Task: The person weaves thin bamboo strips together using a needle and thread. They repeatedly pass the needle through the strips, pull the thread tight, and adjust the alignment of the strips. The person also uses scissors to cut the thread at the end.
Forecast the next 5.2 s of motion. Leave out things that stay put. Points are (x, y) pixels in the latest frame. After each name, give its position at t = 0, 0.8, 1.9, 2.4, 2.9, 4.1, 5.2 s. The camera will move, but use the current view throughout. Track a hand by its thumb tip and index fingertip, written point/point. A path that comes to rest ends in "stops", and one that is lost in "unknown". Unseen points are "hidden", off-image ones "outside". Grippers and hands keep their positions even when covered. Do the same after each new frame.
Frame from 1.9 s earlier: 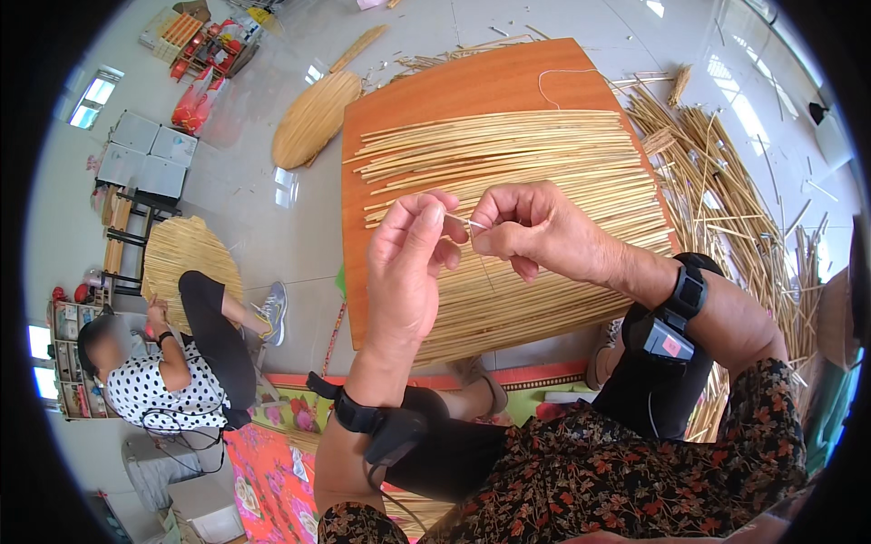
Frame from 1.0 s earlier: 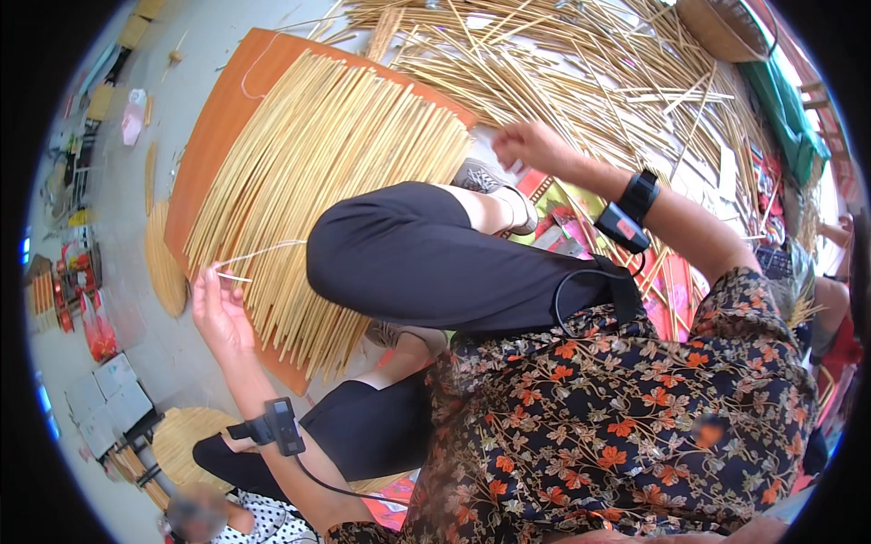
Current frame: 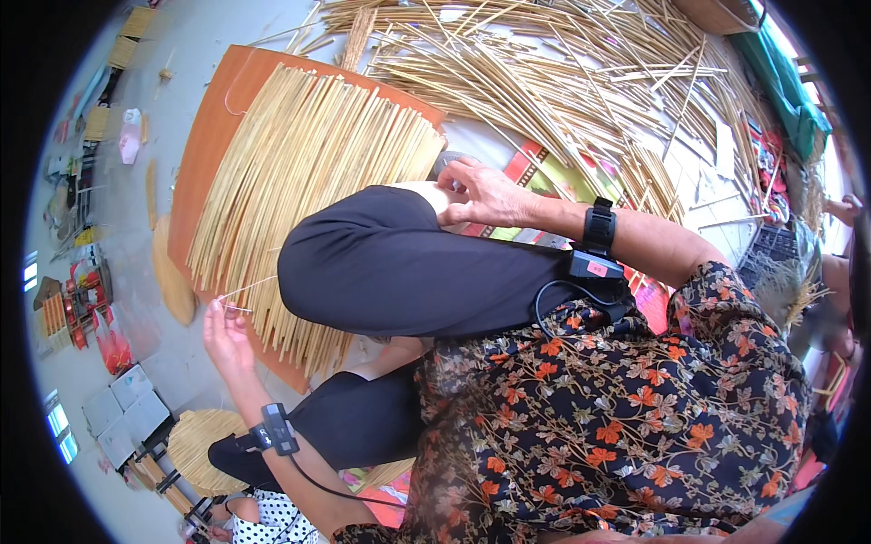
metal sewing needle: (238, 309) (223, 287) (199, 311) (179, 320) (169, 313) (169, 305) (178, 305)
white sewing thread: (252, 286) (241, 269) (219, 314) (209, 316) (194, 312) (183, 315) (183, 312)
left hand: (212, 302)/(216, 299) (199, 283)/(201, 279) (186, 310)/(191, 303) (187, 314)/(193, 307) (172, 326)/(176, 314) (159, 335)/(171, 305) (161, 339)/(158, 321)
right hand: (444, 223)/(446, 190) (438, 214)/(433, 182) (213, 306)/(197, 321) (172, 316)/(173, 314) (150, 294)/(158, 292) (156, 293)/(164, 292) (163, 293)/(174, 291)

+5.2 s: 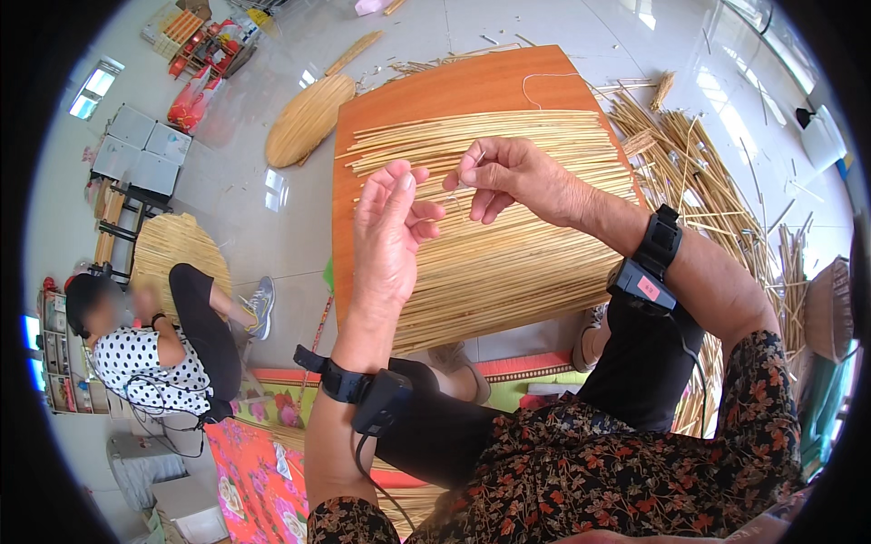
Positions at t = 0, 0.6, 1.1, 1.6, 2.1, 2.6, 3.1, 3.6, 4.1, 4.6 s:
metal sewing needle: (456, 190) (456, 188) (456, 190) (457, 185) (457, 176) (458, 165) (460, 158) (459, 163) (457, 168) (449, 171)
white sewing thread: (450, 199) (449, 196) (448, 196) (450, 195) (453, 195) (456, 190) (457, 187) (461, 191) (464, 219) (458, 197)
left hand: (407, 182)/(411, 169) (444, 201)/(445, 190) (440, 200)/(441, 193) (443, 199)/(440, 188) (454, 207)/(446, 184) (459, 208)/(454, 193) (459, 210)/(456, 195) (412, 180)/(407, 161) (454, 179)/(456, 183) (447, 175)/(463, 192)
right hand: (464, 170)/(463, 179) (465, 168)/(460, 175) (465, 174)/(465, 181) (466, 169)/(461, 173) (468, 160)/(464, 164) (472, 150)/(467, 155) (475, 144)/(472, 149) (472, 151)/(468, 154) (466, 156)/(465, 160) (457, 164)/(447, 168)

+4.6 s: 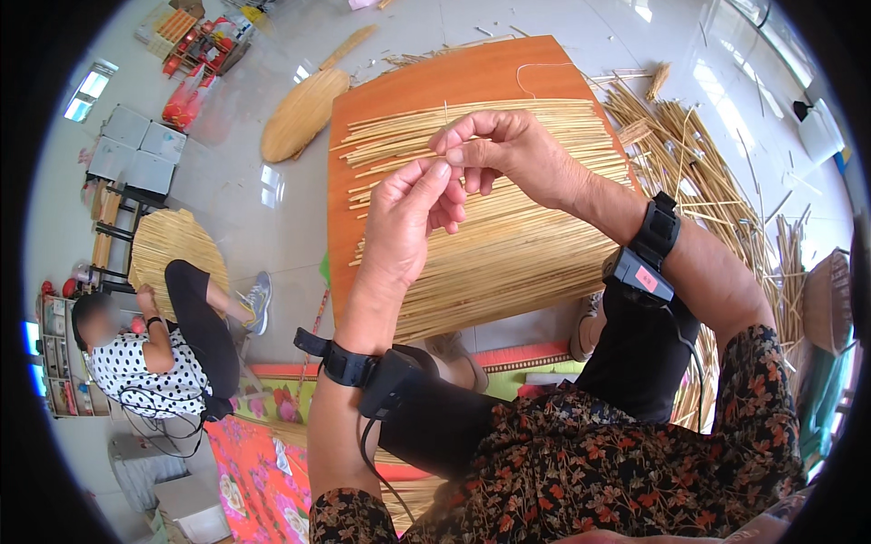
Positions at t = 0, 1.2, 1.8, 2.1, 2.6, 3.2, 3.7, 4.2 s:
white sewing thread: (450, 184) (485, 231) (482, 226) (479, 222) (482, 224) (482, 233) stops
thin bamboo strip: hidden (466, 195) (465, 201) (464, 200) (464, 203) (464, 215) stops
left hand: (439, 162)/(455, 178) (435, 210)/(435, 203) (429, 216)/(429, 209) (426, 216)/(425, 209) (426, 217)/(425, 210) (428, 228)/(428, 219) (425, 228)/(435, 211) (438, 226)/(434, 218)
right hand: (449, 150)/(439, 155) (498, 218)/(499, 210) (494, 220)/(494, 213) (492, 220)/(492, 212) (491, 221)/(494, 213) (494, 230)/(496, 224) stops

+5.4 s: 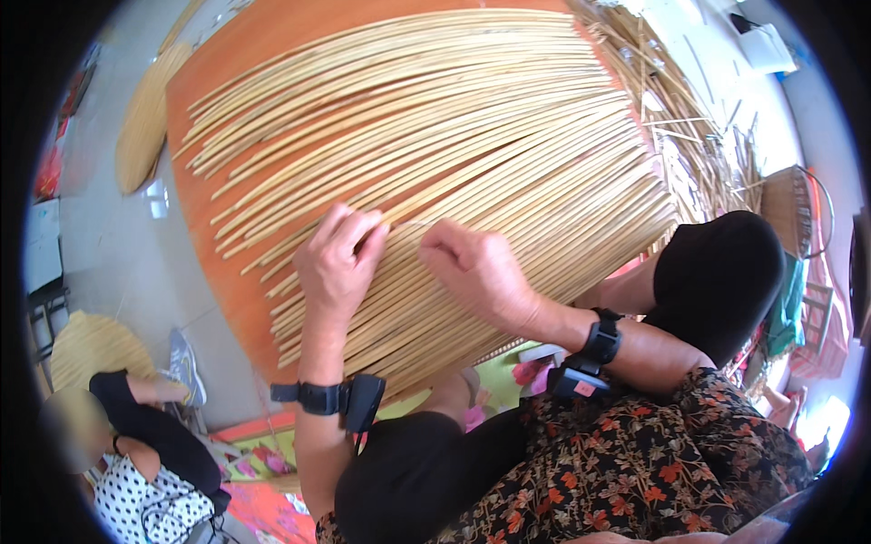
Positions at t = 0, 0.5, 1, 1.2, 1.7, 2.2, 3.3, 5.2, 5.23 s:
metal sewing needle: hidden hidden (416, 234) (414, 235) (412, 235) (412, 234) (411, 234) (398, 220) (399, 221)
white sewing thread: (414, 226) (415, 224) (423, 222) (421, 221) (421, 221) (421, 220) (422, 222) (408, 244) (409, 244)
right hand: (427, 251)/(432, 250) (435, 246)/(431, 243) (439, 252)/(437, 250) (438, 252)/(436, 249) (437, 252)/(435, 251) (436, 251)/(434, 250) (426, 250)/(421, 254) (403, 223)/(404, 220) (403, 222)/(405, 219)

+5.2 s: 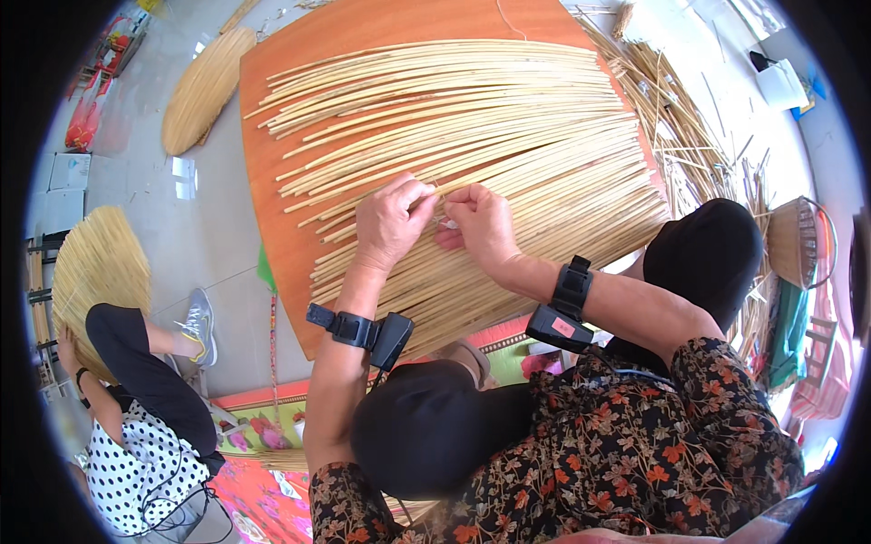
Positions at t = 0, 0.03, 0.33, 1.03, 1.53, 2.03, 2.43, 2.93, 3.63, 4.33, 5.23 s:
metal sewing needle: (441, 201) (442, 202) (441, 196) (437, 194) (436, 126) hidden hidden hidden hidden hidden hidden
white sewing thread: (446, 222) (447, 222) (445, 214) (487, 234) (474, 207) (444, 204) (445, 143) (449, 126) (479, 185) stops
thin bamboo strip: (461, 178) (462, 179) (461, 175) (456, 193) (462, 188) (459, 190) (464, 204) stops
left hand: (435, 198)/(430, 197) (434, 198)/(430, 198) (435, 196)/(429, 195) (435, 206)/(426, 204) (433, 204)/(426, 202) (431, 207)/(425, 200) (435, 222)/(429, 217) (432, 234)/(438, 205) (427, 235)/(434, 207) (405, 205)/(411, 190) (408, 203)/(411, 192)
right hand: (445, 204)/(445, 202) (445, 202)/(446, 202) (442, 194)/(448, 193) (437, 192)/(442, 188) (433, 141)/(437, 150) (432, 86)/(439, 101) (423, 61)/(416, 55) (431, 36)/(429, 29) (516, 210)/(522, 202) stops

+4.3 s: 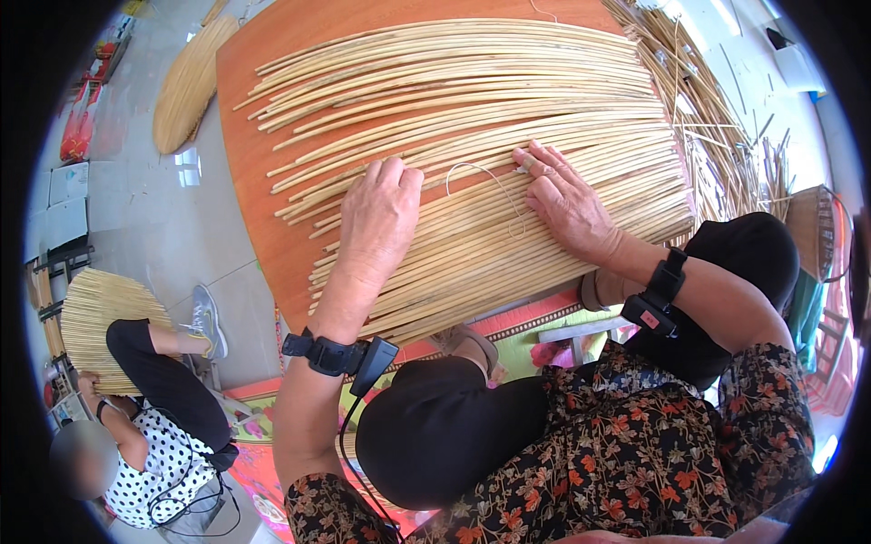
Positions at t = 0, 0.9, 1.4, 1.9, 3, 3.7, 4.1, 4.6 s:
white sewing thread: (490, 173) (488, 173) (490, 173) (465, 253) (465, 202) (484, 244) stops
left hand: (408, 195)/(414, 178) (411, 192)/(414, 180) (436, 193)/(426, 191) (439, 191)/(426, 193) (438, 193)/(429, 192) (439, 194)/(429, 192) (442, 196)/(431, 195) (448, 196)/(439, 194)
right hand: (529, 201)/(537, 194) (527, 200)/(534, 192) (529, 201)/(535, 193) (490, 329)/(481, 330) (472, 225)/(469, 229) (472, 219)/(465, 225) (470, 213)/(463, 220) (469, 205)/(462, 214)

